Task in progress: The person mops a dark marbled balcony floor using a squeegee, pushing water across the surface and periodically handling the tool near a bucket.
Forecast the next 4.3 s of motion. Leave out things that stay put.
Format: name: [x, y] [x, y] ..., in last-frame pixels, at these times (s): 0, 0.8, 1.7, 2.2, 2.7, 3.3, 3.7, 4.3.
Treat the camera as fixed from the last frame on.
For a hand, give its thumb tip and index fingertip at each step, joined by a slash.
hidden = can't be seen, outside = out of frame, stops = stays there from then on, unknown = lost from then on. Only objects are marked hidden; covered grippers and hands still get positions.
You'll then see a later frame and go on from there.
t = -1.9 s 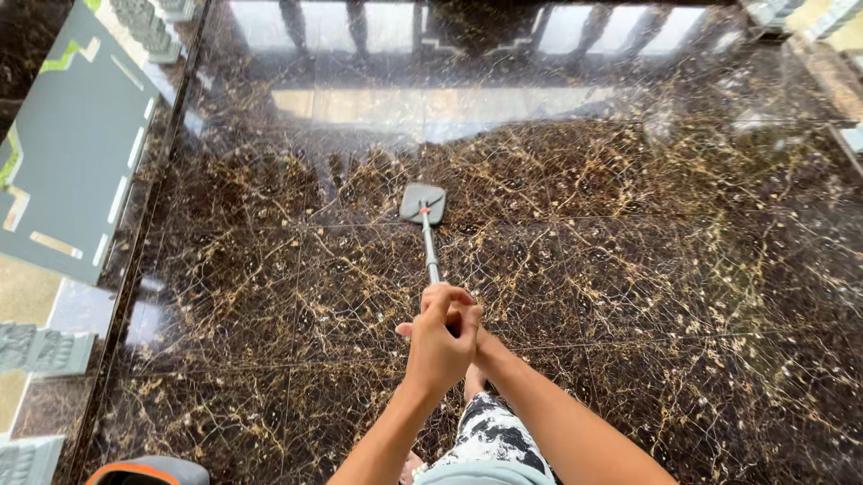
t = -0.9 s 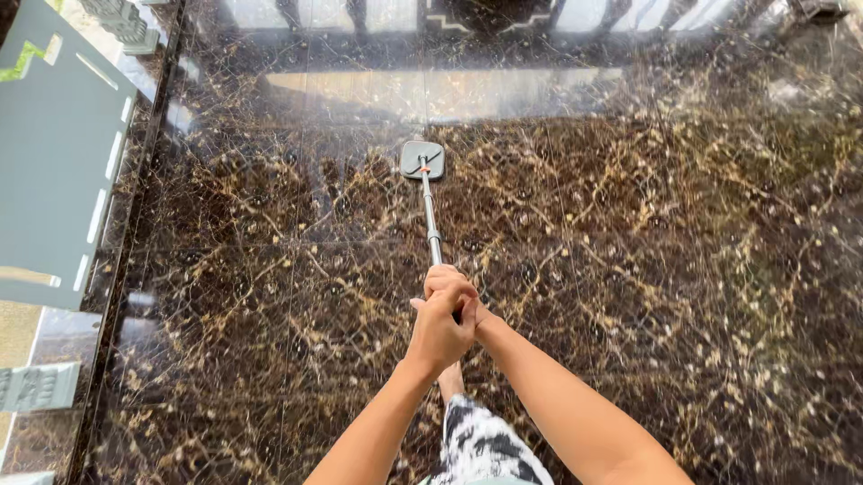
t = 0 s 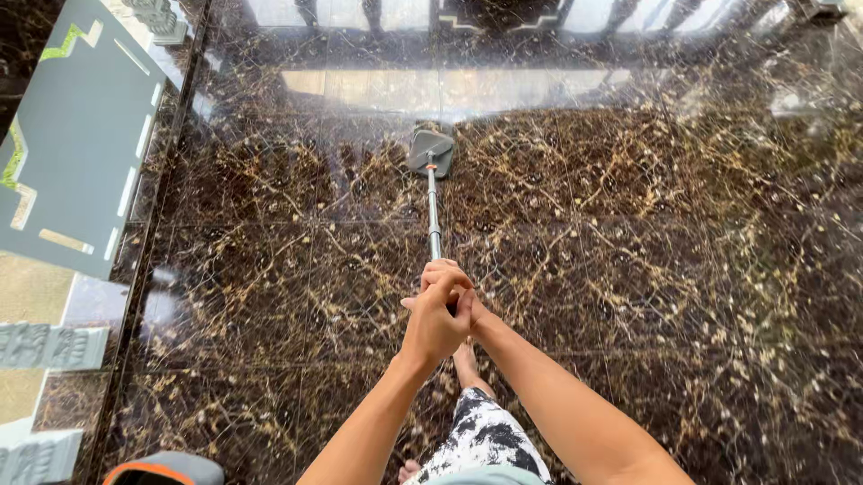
grey flat mop with metal handle: [433, 210] [415, 254] [382, 160] [337, 282] [311, 319] [351, 177] [351, 180] [338, 270]
left hand: [471, 295]/[467, 286] [464, 339]/[465, 331] [416, 223]/[413, 215] [371, 365]/[370, 356] [350, 409]/[348, 400] [392, 255]/[392, 248] [393, 248]/[391, 242] [341, 340]/[342, 332]
right hand: [404, 301]/[430, 292] [406, 321]/[430, 326] [369, 248]/[392, 234] [312, 346]/[338, 339] [300, 376]/[321, 383] [348, 260]/[370, 255] [341, 261]/[368, 253] [325, 337]/[356, 333]

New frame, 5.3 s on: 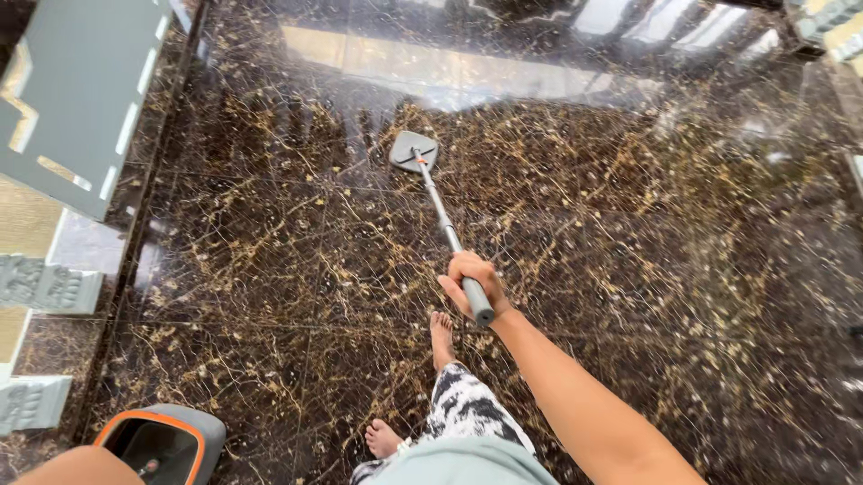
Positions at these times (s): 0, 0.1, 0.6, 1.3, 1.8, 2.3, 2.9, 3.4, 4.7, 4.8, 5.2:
grey flat mop with metal handle: [442, 216] [455, 193] [465, 127] [457, 154] [417, 225] [426, 164] [449, 122] [402, 205] [412, 114] [410, 111] [386, 145]
left hand: [130, 168]/[151, 162] [139, 145]/[162, 139] [406, 42]/[428, 45] [500, 378]/[504, 360] [443, 345]/[439, 328] [479, 269]/[479, 260] [478, 213]/[480, 209] [441, 300]/[441, 287] [447, 208]/[451, 202] [439, 211]/[445, 204] [392, 262]/[409, 252]
right hand: [443, 277]/[459, 285] [453, 263]/[470, 267] [463, 193]/[483, 192] [435, 222]/[464, 223] [393, 281]/[418, 290] [400, 250]/[430, 248] [415, 224]/[441, 210] [355, 298]/[396, 289] [389, 205]/[408, 200] [388, 210]/[403, 200] [346, 239]/[371, 228]

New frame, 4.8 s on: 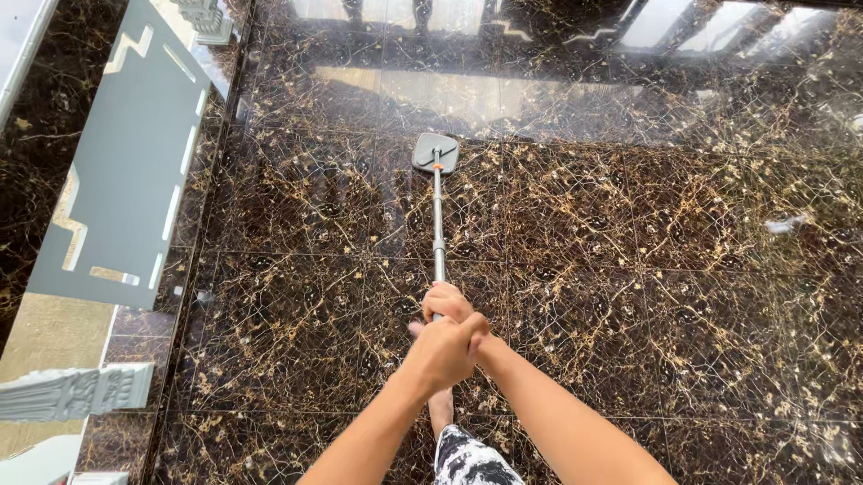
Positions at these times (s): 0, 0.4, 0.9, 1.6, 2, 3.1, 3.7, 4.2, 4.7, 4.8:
grey flat mop with metal handle: [438, 224] [413, 286] outside [328, 354] [368, 224] outside [335, 309] [346, 223] [246, 397] [207, 456]
left hand: [475, 344]/[481, 337] [424, 424]/[443, 414] outside outside [406, 340]/[416, 333] outside [370, 458]/[381, 450] [382, 351]/[387, 341] outside outside
right hand: [417, 330]/[434, 319] [373, 391]/[399, 375] outside [331, 412]/[348, 426] [357, 306]/[374, 308] outside [322, 389]/[343, 398] [325, 334]/[352, 315] [221, 477]/[260, 468] outside

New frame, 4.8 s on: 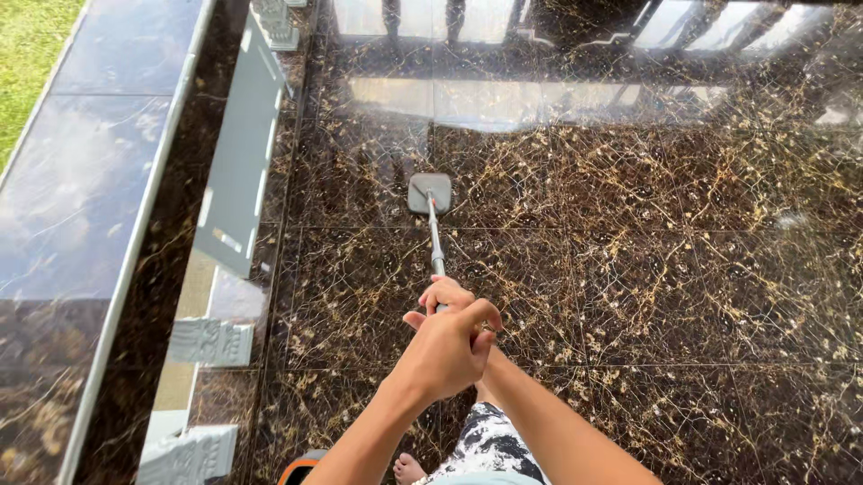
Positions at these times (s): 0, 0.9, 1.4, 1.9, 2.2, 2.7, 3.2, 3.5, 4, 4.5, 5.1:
grey flat mop with metal handle: [436, 241] [421, 177] [426, 131] [401, 228] [374, 302] [381, 235] [395, 138] [385, 150] [346, 269] [340, 284] [365, 140]
left hand: [490, 337]/[494, 324] [472, 274]/[480, 266] [460, 218]/[465, 214] [448, 330]/[456, 320] [429, 404]/[437, 391] [433, 341]/[441, 331] [428, 223]/[433, 219] [416, 239]/[421, 234] [390, 377]/[397, 368] [407, 402]/[399, 387] [406, 213]/[409, 213]
right hand: [405, 313]/[434, 312] [410, 254]/[428, 254] [405, 225]/[429, 210] [371, 316]/[407, 306] [345, 370]/[384, 369] [371, 303]/[395, 311] [376, 227]/[398, 214] [361, 248]/[389, 231] [313, 346]/[352, 347] [313, 362]/[347, 362] [356, 221]/[372, 215]

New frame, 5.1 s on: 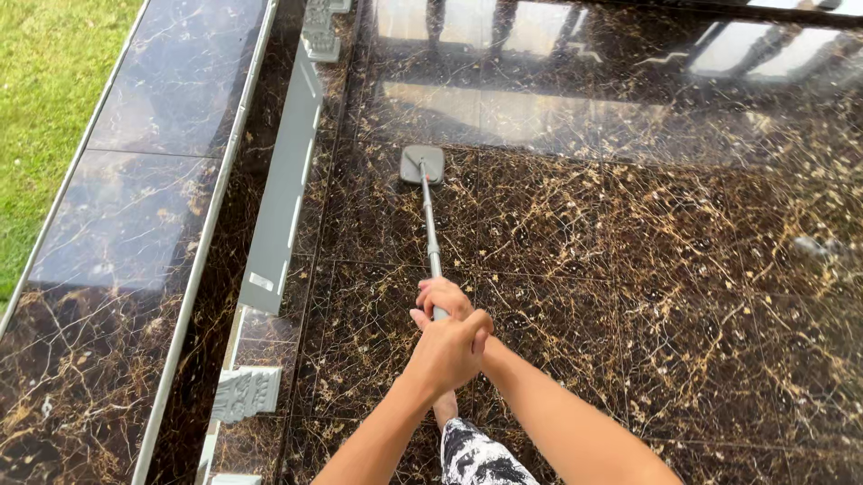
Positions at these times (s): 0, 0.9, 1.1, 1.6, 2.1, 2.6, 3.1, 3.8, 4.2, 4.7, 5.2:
grey flat mop with metal handle: [431, 230] [383, 436] outside [361, 459] [382, 244] [383, 259] [331, 439] [336, 314] [349, 225] [323, 319] [269, 477]
left hand: [481, 334]/[484, 333] outside outside outside [427, 355]/[434, 351] [425, 369]/[427, 360] outside [372, 437]/[376, 431] [383, 323]/[384, 318] [360, 434]/[364, 425] outside
right hand: [414, 317]/[433, 313] outside outside outside [370, 346]/[390, 338] [359, 378]/[389, 351] outside [312, 410]/[345, 401] [331, 334]/[357, 311] [297, 438]/[331, 403] outside

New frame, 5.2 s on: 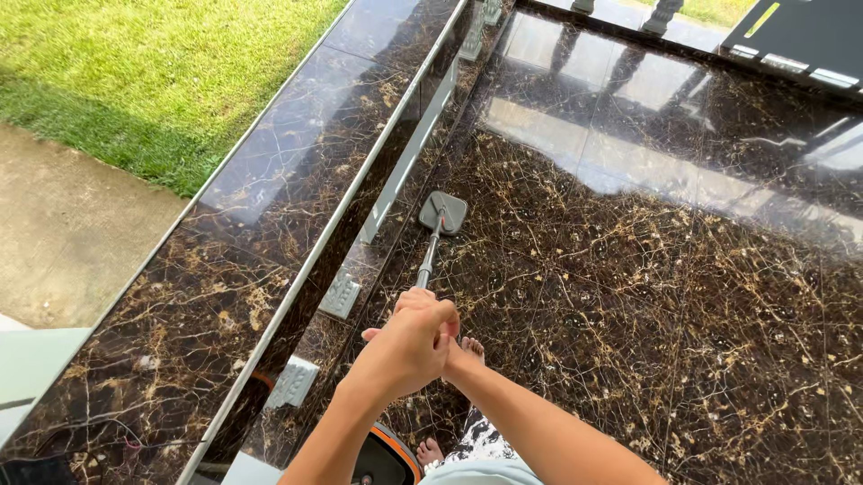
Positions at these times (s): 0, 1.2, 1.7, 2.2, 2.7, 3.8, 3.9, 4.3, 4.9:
grey flat mop with metal handle: [429, 256] [467, 114] [449, 175] [449, 241] [458, 236] [514, 98] [510, 93] [494, 53] [502, 36]
left hand: [443, 338]/[448, 334] [474, 176]/[477, 171] [458, 249]/[463, 241] [471, 325]/[478, 320] [475, 323]/[485, 318] [532, 92]/[530, 67] [517, 86]/[520, 64] [495, 60]/[495, 44] [506, 27]/[503, 17]
right hand: [367, 337]/[407, 325] [426, 197]/[449, 184] [400, 268]/[428, 247] [404, 322]/[431, 315] [430, 320]/[439, 320] [497, 120]/[501, 114] [497, 108]/[500, 100] [488, 68]/[489, 67] [489, 80]/[489, 69]

